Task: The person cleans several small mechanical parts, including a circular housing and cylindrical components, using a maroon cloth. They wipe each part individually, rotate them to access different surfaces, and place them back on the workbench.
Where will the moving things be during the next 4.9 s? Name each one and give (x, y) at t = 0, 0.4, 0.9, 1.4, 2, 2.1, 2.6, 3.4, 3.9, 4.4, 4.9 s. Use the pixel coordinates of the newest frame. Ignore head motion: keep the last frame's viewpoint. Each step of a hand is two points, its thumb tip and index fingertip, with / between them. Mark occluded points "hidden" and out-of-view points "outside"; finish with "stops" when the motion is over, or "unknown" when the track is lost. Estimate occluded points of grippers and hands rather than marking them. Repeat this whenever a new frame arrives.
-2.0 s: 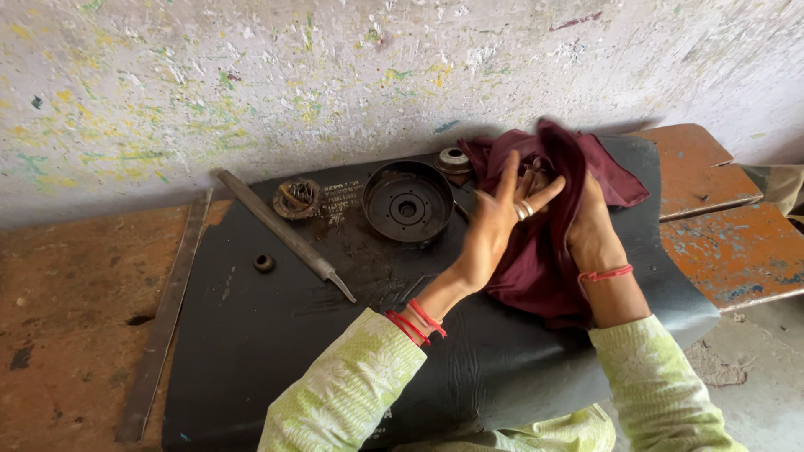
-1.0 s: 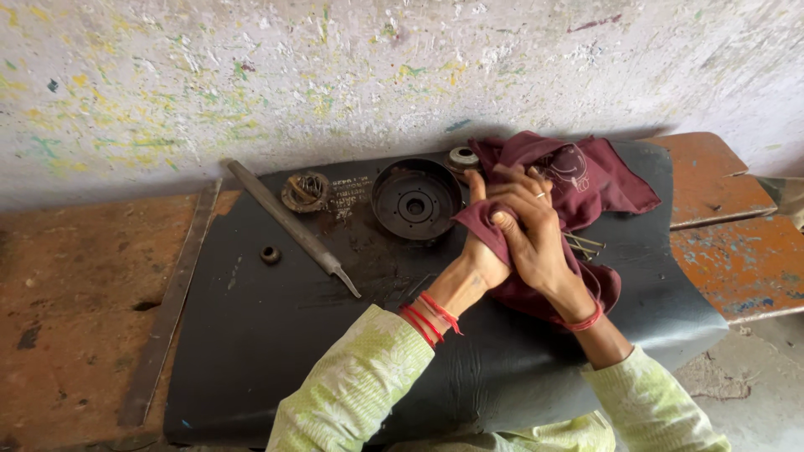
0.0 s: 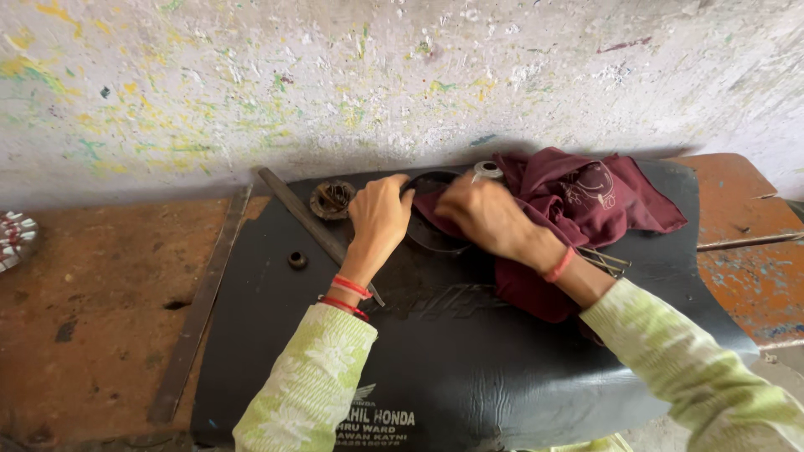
small cylindrical metal bushing: (297, 260) (297, 260) (297, 260) (297, 260) (297, 260) (297, 260) (311, 249) hidden hidden hidden (500, 217)
left hand: (412, 189)/(406, 176) (403, 193)/(405, 178) (409, 191)/(404, 191) (421, 193)/(414, 186) (325, 222)/(315, 211) (297, 252)/(283, 235) (330, 256)/(319, 243) (479, 194)/(480, 229) (517, 226)/(507, 206) (500, 222)/(493, 192) (507, 227)/(503, 202)
right hand: (440, 212)/(442, 195) (430, 263)/(434, 210) (432, 253)/(437, 213) (454, 234)/(458, 224) (459, 235)/(459, 224) (466, 233)/(465, 223) (487, 215)/(486, 210) (484, 208)/(495, 185) (549, 184)/(527, 199) (510, 199)/(498, 187) (515, 196)/(505, 207)

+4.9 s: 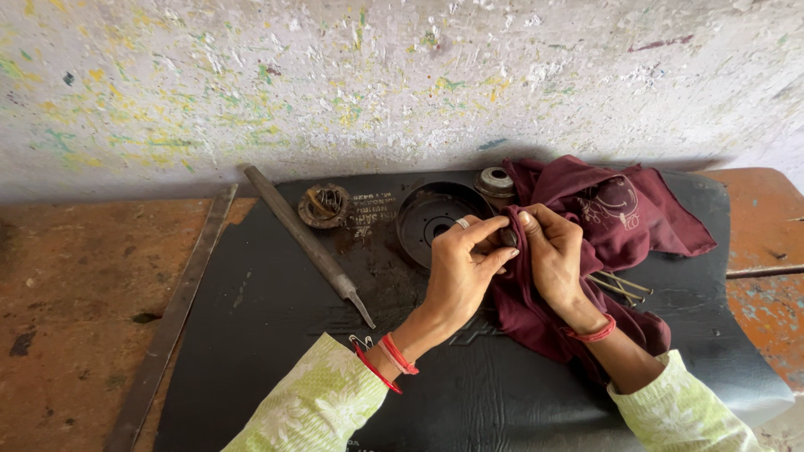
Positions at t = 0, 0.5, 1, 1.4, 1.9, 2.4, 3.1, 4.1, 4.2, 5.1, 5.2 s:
small cylindrical metal bushing: (507, 236) (507, 234) (507, 232) (489, 216) (492, 229) (486, 226) (498, 246) (491, 240) (491, 238) (494, 237) (500, 234)
left hand: (515, 248)/(512, 220) (486, 223)/(501, 224) (490, 228)/(504, 234) (481, 224)/(494, 213) (485, 227)/(489, 226) (474, 225)/(489, 211) (485, 242)/(490, 233) (482, 238)/(485, 232) (481, 236)/(486, 230) (485, 234)/(491, 228) (481, 232)/(492, 225)
right hand: (525, 212)/(513, 224) (517, 224)/(516, 200) (538, 206)/(530, 224) (527, 209)/(507, 203) (501, 219)/(507, 229) (534, 194)/(510, 199) (510, 215)/(505, 219) (497, 224)/(503, 239) (502, 219)/(505, 233) (510, 218)/(502, 222) (520, 208)/(506, 214)

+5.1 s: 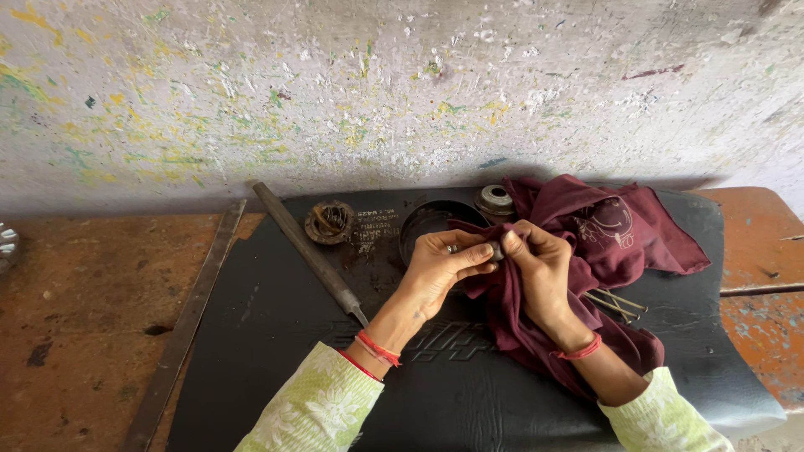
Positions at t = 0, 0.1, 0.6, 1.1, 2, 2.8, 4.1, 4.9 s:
maroon cloth: (578, 255) (580, 256) (581, 257) (581, 255) (575, 254) (575, 256) (565, 263) (561, 266)
small cylindrical metal bushing: (495, 251) (500, 248) (485, 244) (504, 245) hidden (462, 226) hidden hidden
left hand: (486, 248)/(492, 242) (482, 246)/(493, 239) (488, 252)/(483, 237) (496, 254)/(495, 235) (477, 224)/(477, 231) (450, 211)/(468, 214) (324, 234)/(305, 183) (327, 214)/(324, 197)
right hand: (510, 232)/(502, 237) (519, 223)/(507, 228) (521, 229)/(503, 228) (515, 223)/(503, 228) (476, 254)/(490, 236) (623, 175)/(617, 178) (569, 196)/(583, 189) (567, 198)/(583, 190)

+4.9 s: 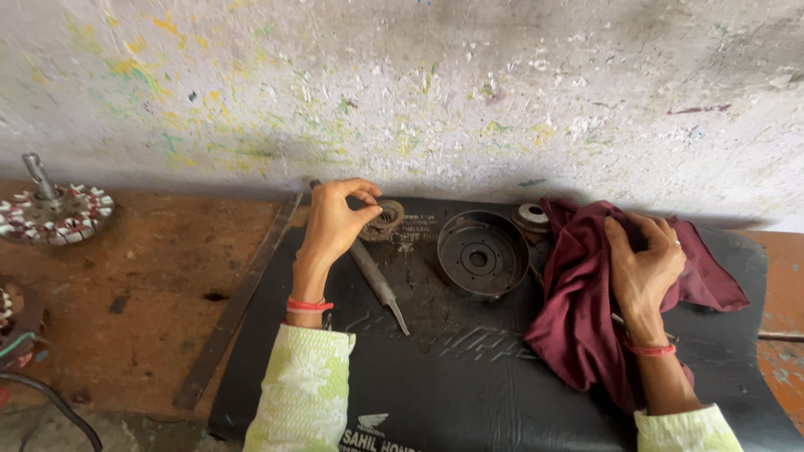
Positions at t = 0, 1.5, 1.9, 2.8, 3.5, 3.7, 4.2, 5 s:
maroon cloth: (597, 286) (592, 274) (612, 285) (607, 260) (580, 264) (587, 258) (582, 259) (600, 262)
brown ring washer: (383, 217) (460, 215) (488, 229) hidden hidden hidden hidden hidden
left hand: (377, 209)/(377, 193) (439, 208)/(435, 198) (468, 224)/(463, 213) (600, 258)/(564, 195) (540, 235)/(538, 192) (543, 238)/(544, 203) (545, 242)/(539, 220) (544, 230)/(527, 240)
right hand: (610, 221)/(627, 215) (630, 224)/(627, 209) (611, 298)/(590, 269) (612, 222)/(609, 214) (569, 241)/(562, 216) (555, 228)/(550, 222) (562, 226)/(557, 222) (546, 229)/(550, 228)

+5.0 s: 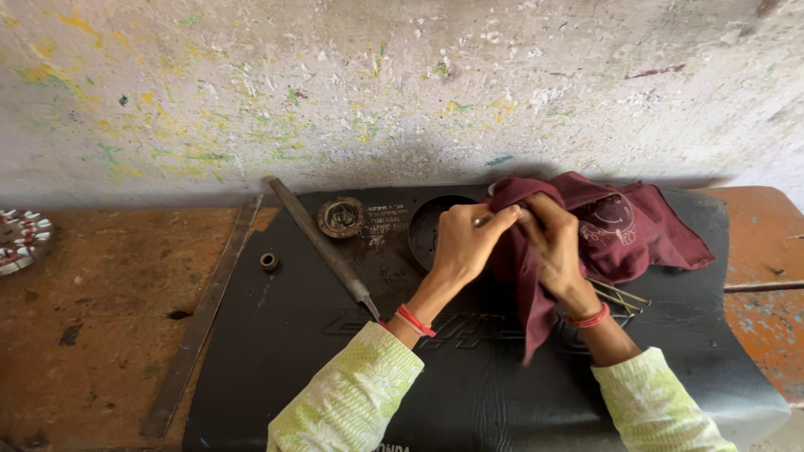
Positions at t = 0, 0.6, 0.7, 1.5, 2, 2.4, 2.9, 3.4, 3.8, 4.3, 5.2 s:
maroon cloth: (572, 239) (580, 240) (582, 241) (553, 240) (584, 224) (572, 244) (580, 239) (566, 250) (559, 258) (560, 259) (618, 261)
brown ring washer: hidden hidden hidden hidden (567, 218) (541, 232) (501, 203) (500, 213) (500, 221) (499, 230) (456, 209)
left hand: (515, 212)/(499, 224) (544, 232)/(526, 200) (543, 228)/(527, 197) (537, 229)/(505, 202) (619, 346)/(622, 294) (543, 244)/(542, 210) (494, 198)/(496, 188) (509, 212)/(501, 205) (510, 217)/(510, 209) (506, 213)/(504, 208) (453, 191)/(451, 187)
right hand: (516, 211)/(520, 210) (530, 231)/(533, 248) (526, 230)/(529, 242) (614, 189)/(538, 162) (633, 180)/(552, 166) (603, 196)/(585, 197) (636, 175)/(594, 163) (517, 222)/(515, 193) (518, 217)/(522, 205) (534, 202)/(520, 199) (694, 183)/(689, 211)

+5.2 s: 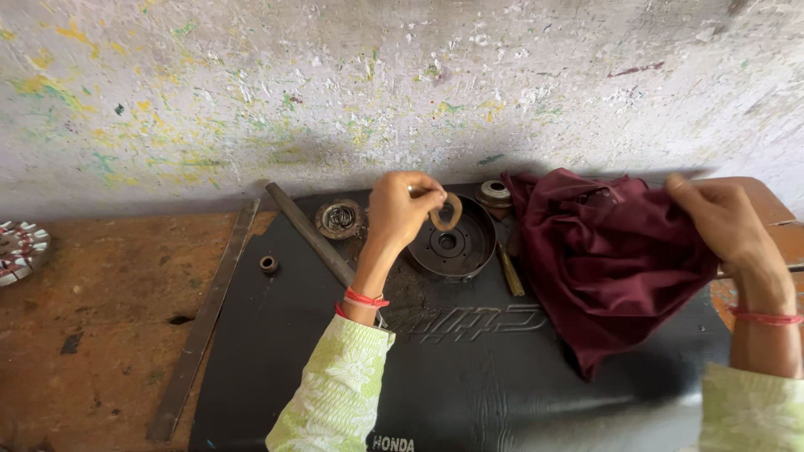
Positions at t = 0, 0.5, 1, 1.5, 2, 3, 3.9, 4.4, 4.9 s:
maroon cloth: (603, 257) (620, 248) stops
brown ring washer: (445, 211) (455, 223) (448, 243) (450, 246) (453, 246) stops
left hand: (441, 193)/(439, 189) (448, 205)/(444, 203) (439, 235)/(435, 221) (436, 231)/(436, 217) (448, 260)/(445, 235) (450, 256)/(442, 237) (446, 254)/(442, 236) stops
right hand: (672, 180)/(669, 207) (469, 219)/(468, 198) (456, 236)/(453, 223) (473, 232)/(467, 214) (463, 260)/(453, 232) (462, 268)/(456, 226) (465, 261)/(456, 226) (470, 255)/(460, 229) (473, 252)/(464, 224)

